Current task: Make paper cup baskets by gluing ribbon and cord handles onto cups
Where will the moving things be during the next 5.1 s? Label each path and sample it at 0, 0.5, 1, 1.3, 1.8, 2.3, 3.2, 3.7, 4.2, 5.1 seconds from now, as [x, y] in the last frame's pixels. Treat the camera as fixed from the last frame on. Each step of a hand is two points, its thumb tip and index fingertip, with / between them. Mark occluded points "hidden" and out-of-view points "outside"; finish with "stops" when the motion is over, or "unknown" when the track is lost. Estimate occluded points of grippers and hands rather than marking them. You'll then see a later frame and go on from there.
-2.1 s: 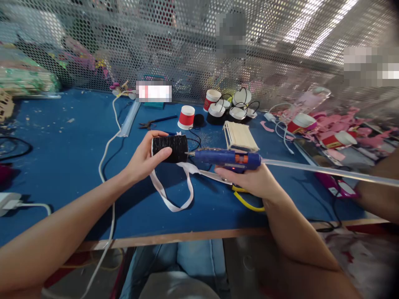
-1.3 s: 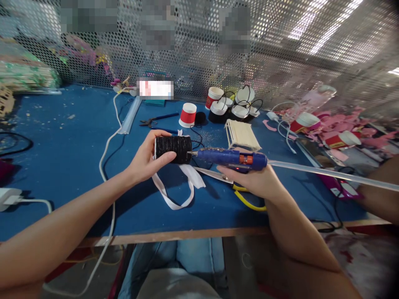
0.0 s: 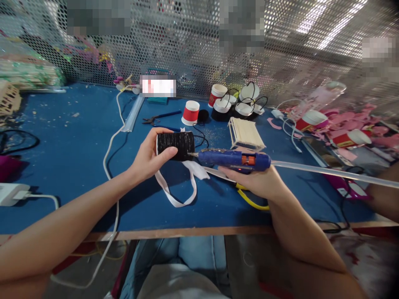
blue hot glue gun: [236, 159] [236, 160] [241, 156] [243, 152] [244, 153] [241, 156] [237, 161] [234, 164] [236, 163] [239, 161]
short white satin ribbon: [197, 169] [198, 167] [199, 177] [199, 181] [197, 178] [196, 169] [197, 167] [196, 169] stops
left hand: [177, 149]/[172, 135] [177, 148]/[171, 135] [181, 156]/[175, 139] [181, 159]/[175, 139] [179, 154]/[174, 137] [176, 149]/[171, 135] stops
right hand: [217, 168]/[227, 166] [218, 169]/[225, 166] [222, 162]/[233, 164] [223, 160]/[233, 159] [224, 161]/[233, 158] [222, 163]/[232, 158] [218, 170]/[230, 169] [218, 172]/[226, 171] unknown

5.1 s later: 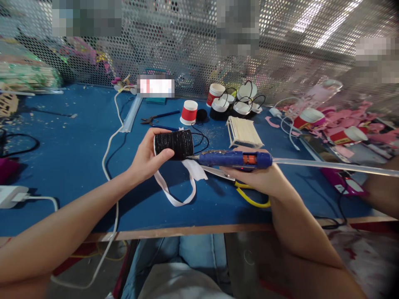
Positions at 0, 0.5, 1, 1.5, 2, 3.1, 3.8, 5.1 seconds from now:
black-wrapped paper cup with cord handle: [173, 145] [176, 148] [174, 145] [179, 149] [178, 149] [184, 162] [180, 168] [179, 171]
blue hot glue gun: [238, 159] [243, 141] [241, 135] [255, 120] [249, 127] [247, 133] stops
short white satin ribbon: [196, 170] [195, 163] [193, 161] [197, 169] [194, 164] [186, 161] [185, 161] [185, 172]
left hand: [174, 150]/[170, 135] [176, 147]/[173, 139] [173, 144]/[170, 136] [179, 150]/[175, 139] [177, 147]/[175, 140] [180, 155]/[178, 154] [180, 149]/[172, 153] [183, 155]/[188, 161]
right hand: [219, 169]/[227, 167] [229, 156]/[232, 156] [234, 148]/[237, 149] [245, 126]/[252, 136] [238, 127]/[238, 129] [196, 170]/[196, 172] [196, 176]/[195, 177] [197, 185]/[197, 186]

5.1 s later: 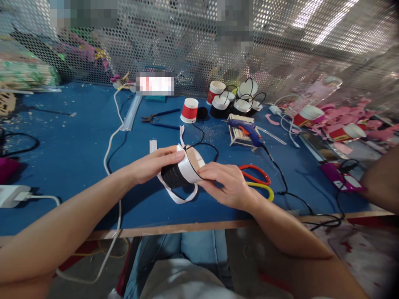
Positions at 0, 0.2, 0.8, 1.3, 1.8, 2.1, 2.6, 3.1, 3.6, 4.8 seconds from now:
black-wrapped paper cup with cord handle: [181, 169] [182, 166] [184, 160] [185, 161] [185, 164] [185, 165] [184, 164] [184, 163] [183, 170] [183, 171]
short white satin ribbon: [187, 169] [187, 166] [189, 153] [190, 163] [190, 163] [190, 162] [187, 157] [187, 158] [191, 161] [191, 165]
left hand: [185, 153]/[190, 158] [186, 153]/[191, 153] [195, 169]/[188, 142] [192, 164]/[184, 164] [190, 161]/[181, 165] [191, 161]/[182, 150] [194, 166]/[192, 153] [196, 167]/[193, 158] [190, 156]/[191, 158] [183, 149]/[198, 159]
right hand: [200, 182]/[200, 183] [200, 177]/[198, 177] [199, 170]/[193, 175] [197, 171]/[193, 172] [198, 171]/[195, 174] [199, 171]/[197, 175] [199, 170]/[198, 176] [199, 169]/[201, 178] [200, 165]/[200, 172] [203, 169]/[199, 169]

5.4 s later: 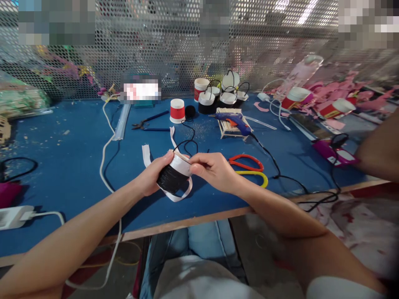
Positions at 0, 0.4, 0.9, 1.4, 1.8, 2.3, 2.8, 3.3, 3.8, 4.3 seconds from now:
black-wrapped paper cup with cord handle: [175, 174] [176, 166] [176, 164] [176, 161] [175, 162] [176, 160] [180, 163] [185, 167] [184, 170] [168, 155]
short white satin ribbon: [181, 165] [179, 164] [177, 161] [178, 158] [174, 159] [176, 160] [172, 163] [175, 167] [171, 171] [169, 151]
left hand: [174, 151]/[190, 159] [186, 176]/[185, 153] [188, 176]/[181, 145] [186, 176]/[181, 142] [183, 167]/[183, 146] [181, 173]/[182, 147] [184, 185]/[183, 145] [190, 192]/[190, 146] [190, 191]/[187, 151] [177, 167]/[168, 142]
right hand: [186, 168]/[189, 173] [186, 169]/[188, 172] [186, 168]/[186, 170] [185, 166]/[187, 168] [185, 170]/[185, 173] [187, 170]/[189, 174] [191, 157]/[198, 154] [192, 159]/[195, 165] [190, 159]/[191, 165] [238, 122]/[237, 119]

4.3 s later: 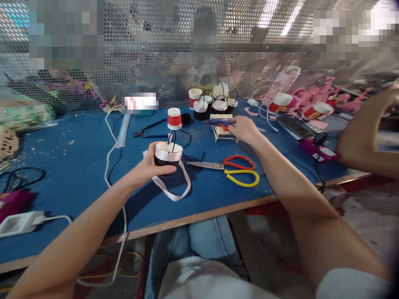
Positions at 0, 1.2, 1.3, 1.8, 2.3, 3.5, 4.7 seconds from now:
black-wrapped paper cup with cord handle: [168, 158] [162, 147] [163, 147] [163, 147] [163, 147] [165, 150] [166, 150]
blue hot glue gun: [227, 125] [217, 145] stops
short white satin ribbon: [168, 154] [172, 146] [172, 146] [173, 146] [173, 146] [175, 149] [175, 149]
left hand: [176, 168]/[167, 147] [166, 151]/[159, 140] [166, 152]/[159, 140] [165, 151]/[160, 139] [166, 152]/[159, 139] [165, 151]/[163, 142] [167, 152]/[163, 142]
right hand: [229, 126]/[229, 124] [206, 156]/[209, 155] [207, 156]/[210, 155] [207, 157]/[210, 157] [207, 157]/[209, 157] [205, 158]/[210, 162] [205, 156]/[209, 161]

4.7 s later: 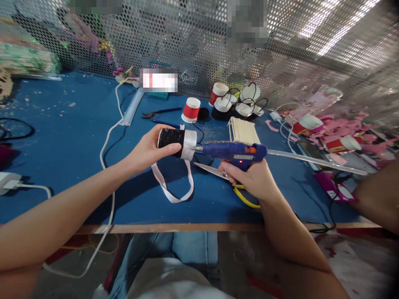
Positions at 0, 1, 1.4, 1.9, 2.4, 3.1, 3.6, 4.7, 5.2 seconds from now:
black-wrapped paper cup with cord handle: [178, 143] [178, 144] [178, 144] [178, 146] [180, 147] [182, 163] [182, 165] [182, 157] [182, 152]
blue hot glue gun: [236, 153] [236, 151] [240, 151] [234, 152] [229, 154] [239, 149] [232, 150] [236, 151] [248, 138]
short white satin ribbon: [189, 145] [190, 147] [189, 146] [190, 148] [191, 150] [173, 162] [174, 163] [180, 157] [184, 151]
left hand: [180, 146]/[176, 133] [179, 145]/[177, 135] [178, 143]/[177, 134] [179, 146]/[177, 135] [184, 151]/[179, 137] [179, 138]/[188, 157] [180, 140]/[188, 159] [179, 136]/[187, 152] [178, 133]/[185, 146]
right hand: [223, 164]/[223, 169] [224, 163]/[223, 169] [225, 163]/[225, 168] [224, 165]/[224, 171] [221, 164]/[220, 169] [226, 161]/[220, 167] [223, 161]/[218, 167] [223, 162]/[218, 166] [235, 150]/[232, 152]

